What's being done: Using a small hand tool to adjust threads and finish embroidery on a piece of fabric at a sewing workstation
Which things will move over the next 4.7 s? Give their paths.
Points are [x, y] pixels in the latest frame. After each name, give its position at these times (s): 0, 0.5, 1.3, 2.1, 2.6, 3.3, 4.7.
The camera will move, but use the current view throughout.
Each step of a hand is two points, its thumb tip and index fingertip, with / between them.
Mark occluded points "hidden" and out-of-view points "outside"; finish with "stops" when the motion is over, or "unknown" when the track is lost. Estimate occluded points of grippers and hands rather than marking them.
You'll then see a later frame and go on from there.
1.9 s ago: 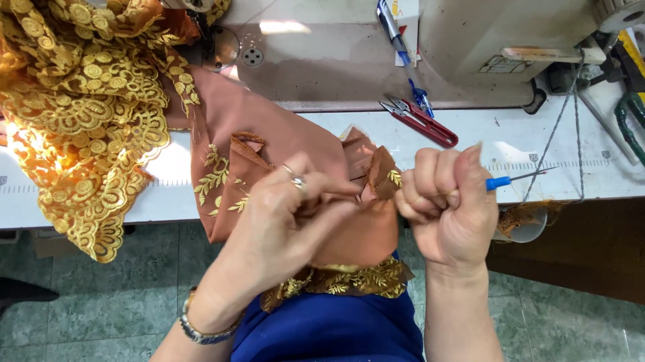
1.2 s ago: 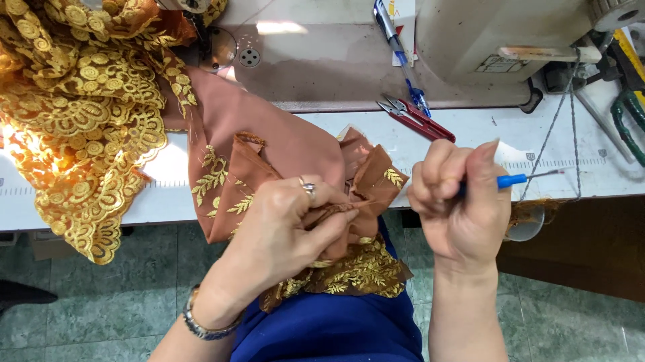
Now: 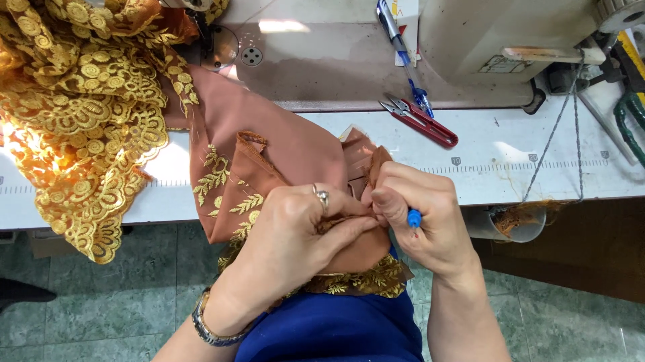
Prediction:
blue seam ripper: [414, 217] [446, 200] [443, 198] [438, 198] [442, 200] [466, 186] [525, 183]
left hand: [373, 224]/[373, 212] [320, 214]/[301, 216] [339, 207]/[326, 213] [342, 200]/[336, 207] [356, 207]/[347, 213] [369, 216]/[369, 208] [320, 195]/[308, 205]
right hand: [377, 193]/[380, 214] [410, 166]/[428, 202] [397, 165]/[424, 203] [393, 163]/[427, 201] [392, 167]/[426, 204] [457, 152]/[425, 199] [512, 148]/[475, 194]

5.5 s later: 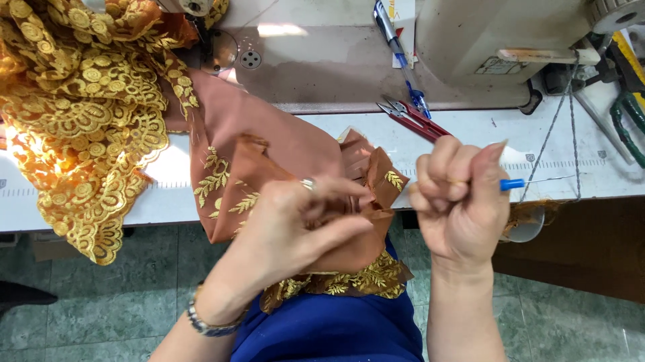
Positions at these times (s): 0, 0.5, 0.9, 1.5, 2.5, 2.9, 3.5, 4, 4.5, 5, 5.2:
blue seam ripper: [508, 184] [398, 230] [402, 217] [431, 204] [435, 203] [452, 195] [461, 189] [458, 179] [478, 181] [485, 179] [481, 176]
left hand: [365, 221]/[364, 202] [345, 211]/[345, 206] [351, 212]/[353, 210] [322, 196]/[321, 196] [334, 217]/[336, 207] [308, 197]/[311, 195] [331, 196]/[314, 197] [360, 215]/[361, 214] [328, 206]/[323, 207] [334, 218]/[295, 214] [339, 211]/[314, 211]
right hand: [499, 148]/[455, 196] [365, 202]/[358, 200] [368, 191]/[380, 206] [396, 176]/[413, 200] [396, 172]/[418, 203] [409, 163]/[428, 199] [431, 164]/[429, 204] [449, 143]/[423, 189] [462, 143]/[435, 194] [469, 141]/[443, 192] [465, 139]/[440, 189]

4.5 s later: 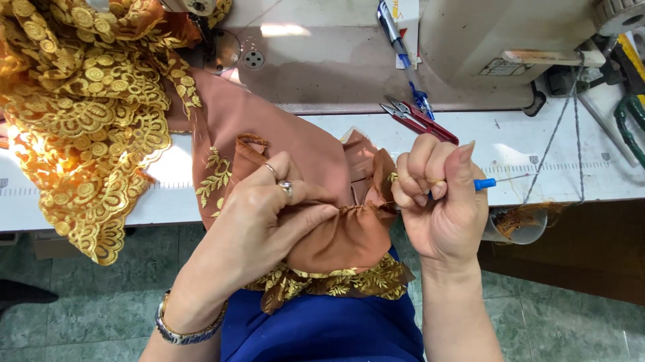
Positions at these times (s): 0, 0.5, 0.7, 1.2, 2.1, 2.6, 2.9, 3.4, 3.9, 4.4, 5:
blue seam ripper: [482, 184] [489, 182] [485, 179] [500, 177] [503, 186] [412, 216] [436, 215] [450, 211] [460, 195] [471, 192] [464, 197]
brown fabric with gold embroidery: [308, 193] [309, 192] [309, 191] [310, 192] [307, 192] [310, 194] [311, 199] [314, 193] [315, 194] [318, 192] [323, 194]
left hand: [331, 208]/[325, 209] [337, 219]/[297, 216] [341, 213]/[316, 213] [322, 201]/[309, 208] [358, 218]/[351, 223] [339, 216]/[323, 211] [299, 169]/[292, 155] [371, 220]/[378, 210] [337, 207]/[319, 215] [307, 178]/[297, 173] [269, 133]/[257, 136]
right hand: [467, 145]/[438, 196] [473, 144]/[446, 194] [469, 141]/[443, 191] [488, 140]/[458, 191] [489, 154]/[434, 186] [372, 194]/[380, 208] [395, 187]/[414, 210] [410, 184]/[418, 208] [428, 163]/[442, 198] [438, 158]/[454, 194] [430, 162]/[444, 195]

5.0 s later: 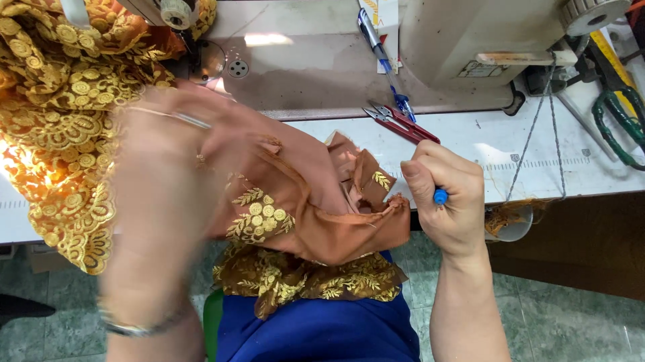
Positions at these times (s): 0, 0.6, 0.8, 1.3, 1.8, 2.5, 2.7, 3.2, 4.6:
blue seam ripper: [440, 196] [433, 196] [439, 191] [459, 185] [456, 169] [510, 173] [492, 177] [477, 194] [429, 201]
left hand: [250, 139]/[238, 142] [393, 210]/[395, 199] [368, 200]/[370, 193] [314, 193]/[313, 198] [357, 208]/[362, 202] [306, 197]/[281, 210] [315, 198]/[314, 200] [344, 200]/[339, 199] [303, 189]/[300, 169]
right hand: [406, 163]/[422, 195] [398, 163]/[409, 195] [403, 161]/[421, 197] [427, 153]/[434, 190] [458, 137]/[436, 179] [503, 136]/[462, 179] [490, 139]/[438, 169] [444, 165]/[400, 172] [397, 173]/[409, 191]

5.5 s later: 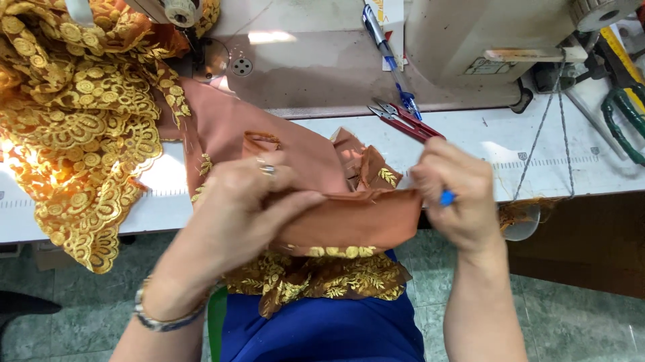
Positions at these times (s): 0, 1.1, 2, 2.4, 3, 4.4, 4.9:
blue seam ripper: [446, 197] [419, 207] [476, 184] [464, 170] [455, 203] [400, 202] [425, 192]
left hand: [322, 200]/[311, 203] [372, 208]/[375, 199] [316, 190]/[327, 186] [354, 204]/[351, 205] [338, 198]/[321, 208] [337, 193]/[337, 162] [343, 192]/[342, 191]
right hand: [413, 171]/[427, 195] [388, 186]/[406, 201] [459, 152]/[426, 185] [461, 133]/[440, 179] [426, 172]/[382, 175] [371, 175]/[392, 195] [395, 164]/[406, 189]

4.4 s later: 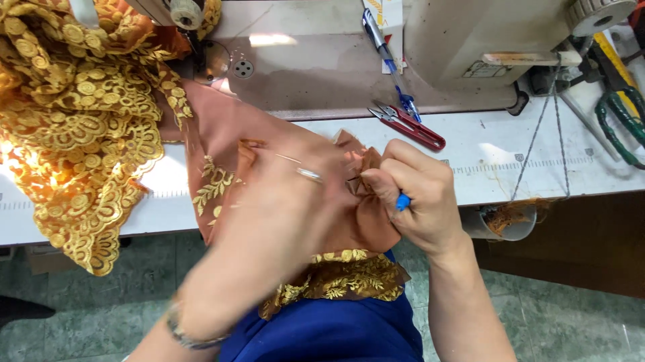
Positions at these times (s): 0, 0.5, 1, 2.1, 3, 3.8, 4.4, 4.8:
blue seam ripper: [403, 201] [427, 191] [460, 186] [466, 178] [504, 174] [525, 172] [520, 173] [515, 173]
left hand: [340, 193]/[340, 162] [346, 191]/[345, 191] [355, 227]/[354, 191] [354, 204]/[362, 188] [322, 203]/[315, 204] [324, 190]/[331, 180] [343, 196]/[355, 177] [357, 206]/[357, 206]
right hand: [375, 175]/[394, 195] [397, 164]/[407, 189] [433, 155]/[411, 188] [454, 140]/[427, 194] [500, 136]/[465, 187] [521, 134]/[482, 185] [516, 137]/[477, 189] [511, 137]/[472, 188]

